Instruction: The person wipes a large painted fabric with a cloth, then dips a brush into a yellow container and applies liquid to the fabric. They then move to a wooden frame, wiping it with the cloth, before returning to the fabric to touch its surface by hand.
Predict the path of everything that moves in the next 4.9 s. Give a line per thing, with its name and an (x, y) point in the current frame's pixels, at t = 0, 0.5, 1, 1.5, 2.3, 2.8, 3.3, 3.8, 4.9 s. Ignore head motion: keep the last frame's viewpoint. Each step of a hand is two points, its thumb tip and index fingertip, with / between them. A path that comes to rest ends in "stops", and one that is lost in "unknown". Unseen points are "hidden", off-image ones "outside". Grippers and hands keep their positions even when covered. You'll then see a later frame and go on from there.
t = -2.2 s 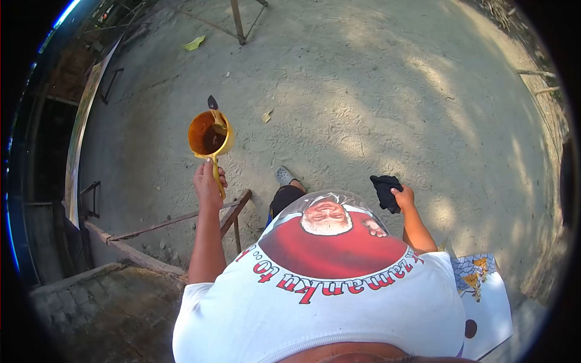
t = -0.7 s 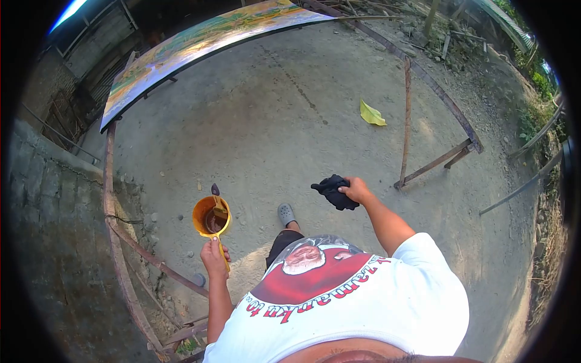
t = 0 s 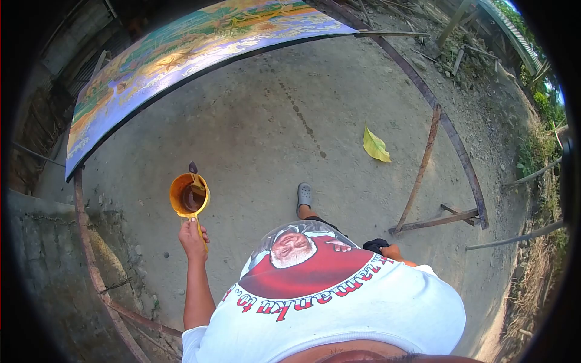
yellow plastic dipper with handle: (190, 195) (181, 154) (165, 128) (163, 118) (166, 121) (130, 142) (103, 145) (93, 148) (86, 145)
black cloth: (375, 246) (319, 100) (284, 34) (283, 13) (208, 23) (176, 23) (127, 63) (130, 52) (157, 47)
wide paintbrush: (196, 183) (179, 144) (162, 120) (157, 111) (161, 116) (129, 135) (103, 140) (93, 143) (88, 138)
left hand: (194, 217)/(200, 223) (185, 167)/(193, 170) (169, 136)/(175, 138) (169, 122)/(176, 124) (176, 123)/(184, 123) (138, 145)/(146, 145) (109, 145)/(115, 145) (97, 149)/(102, 149) (87, 152)/(91, 152)
right hand: (381, 243)/(389, 243) (326, 95)/(329, 100) (298, 24)/(292, 30) (284, 8)/(289, 6) (206, 27)/(204, 24) (178, 14)/(178, 16) (125, 65)/(125, 59) (137, 50)/(130, 52) (165, 50)/(158, 52)

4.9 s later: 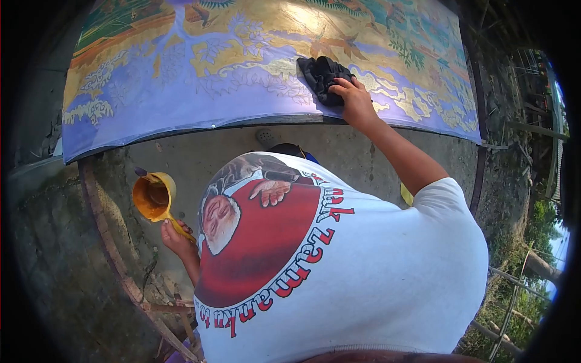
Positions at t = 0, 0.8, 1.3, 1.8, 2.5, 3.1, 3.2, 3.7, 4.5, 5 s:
yellow plastic dipper with handle: (153, 197) (153, 189) (155, 192) (161, 211) (170, 217) (160, 224) (153, 229) (142, 241) (120, 240) (112, 244)
black cloth: (324, 78) (353, 89) (213, 79) (176, 57) (147, 64) (117, 117) (130, 85) (97, 107) (70, 103) (52, 116)
wide paintbrush: (152, 181) (151, 173) (155, 175) (157, 195) (165, 200) (155, 208) (148, 213) (137, 226) (114, 228) (107, 230)
left hand: (166, 218)/(173, 218) (162, 211)/(169, 214) (164, 214)/(172, 216) (174, 229)/(182, 228) (188, 231)/(195, 229) (177, 240)/(184, 238) (170, 243)/(177, 242) (157, 256)/(164, 254) (133, 251)/(138, 247) (126, 258)/(132, 256)
right hand: (339, 105)/(323, 91) (352, 111)/(339, 93) (243, 77)/(227, 79) (188, 66)/(176, 69) (167, 57)/(160, 64) (142, 102)/(131, 115) (153, 70)/(143, 78) (116, 92)/(110, 99) (74, 91)/(67, 94) (58, 113)/(51, 108)

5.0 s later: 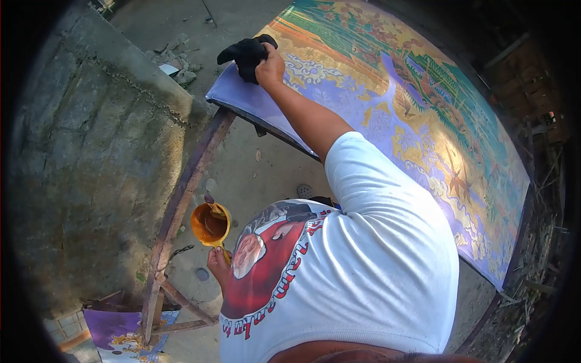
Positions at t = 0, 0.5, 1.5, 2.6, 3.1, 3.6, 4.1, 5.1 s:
yellow plastic dipper with handle: (211, 224) (201, 244) (198, 247) (281, 215) (311, 211) (308, 200) (297, 191) (284, 192)
black cloth: (247, 57) (214, 173) (195, 160) (204, 161) stops
wide paintbrush: (215, 209) (207, 231) (206, 234) (296, 223) (340, 215) (337, 202) (397, 181) (396, 131)
left hand: (219, 248)/(225, 250) (208, 266)/(213, 269) (200, 269)/(204, 275) (274, 236)/(271, 240) (301, 234)/(299, 236) (293, 220)/(291, 221) (283, 214)/(282, 217) (276, 217)/(276, 225)
right hand: (257, 64)/(254, 49) (201, 141)/(207, 126) (206, 170)/(201, 156) (301, 225)/(301, 215) (351, 217)/(346, 210) (375, 198)/(362, 200) (426, 196)/(415, 188) (415, 135)/(409, 134)

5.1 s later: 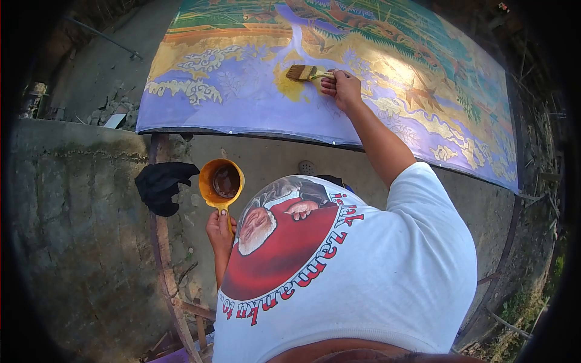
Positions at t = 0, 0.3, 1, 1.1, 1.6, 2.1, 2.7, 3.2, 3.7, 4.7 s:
yellow plastic dipper with handle: (221, 182) (220, 182) (212, 185) (212, 186) (213, 184) (216, 183) (214, 186) stops
wide paintbrush: (311, 74) (294, 76) (294, 68) (302, 64) (289, 52) (263, 48) (260, 51) (270, 66) (282, 63) (257, 81)
right hand: (333, 67)/(327, 70) (319, 66)/(313, 69) (320, 60)/(314, 64) (324, 57)/(318, 60) (311, 45)/(305, 48) (284, 35)/(280, 40) (277, 35)/(276, 42) (289, 50)/(287, 56) (302, 47)/(299, 54) (279, 63)/(275, 71)

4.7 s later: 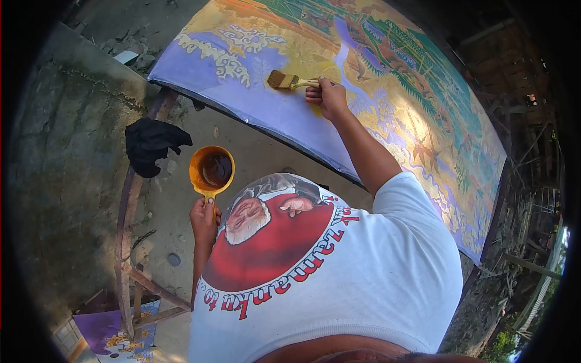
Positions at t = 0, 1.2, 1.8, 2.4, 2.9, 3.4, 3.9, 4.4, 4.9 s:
yellow plastic dipper with handle: (212, 170) (199, 177) (199, 177) (197, 177) (196, 178) (198, 178) (198, 179) (197, 180) (193, 188)
wide paintbrush: (293, 83) (279, 64) (274, 56) (272, 62) (305, 89) (297, 54) (293, 89) (266, 78) (253, 75)
left hand: (210, 195)/(214, 198) (201, 203)/(206, 206) (201, 203)/(206, 205) (199, 202)/(204, 204) (198, 203)/(203, 206) (200, 204)/(205, 207) (200, 205)/(205, 207) (199, 206)/(203, 207) (198, 213)/(202, 213)
right hand: (322, 76)/(314, 81) (288, 54)/(289, 55) (282, 50)/(284, 50) (288, 52)/(285, 56) (324, 70)/(319, 77) (316, 52)/(311, 48) (318, 83)/(310, 85) (292, 63)/(284, 69) (272, 53)/(268, 61)

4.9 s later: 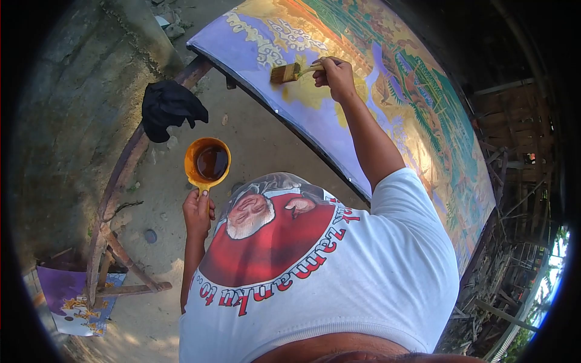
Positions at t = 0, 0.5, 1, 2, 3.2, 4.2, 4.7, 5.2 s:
yellow plastic dipper with handle: (207, 162) (207, 163) (204, 164) (204, 165) (226, 152) (264, 147) (256, 148) (251, 151)
wide paintbrush: (297, 72) (284, 57) (275, 64) (307, 100) (340, 121) (353, 139) (377, 124) (384, 87)
left hand: (205, 189)/(209, 191) (204, 190)/(207, 191) (201, 190)/(205, 192) (202, 191)/(205, 193) (216, 177)/(219, 181) (243, 169)/(240, 171) (239, 171)/(238, 174) (241, 174)/(239, 179)
right hand: (321, 58)/(314, 64) (307, 49)/(301, 52) (298, 55)/(292, 56) (320, 94)/(311, 89) (370, 115)/(361, 117) (381, 148)/(370, 143) (395, 130)/(388, 128) (402, 92)/(396, 92)

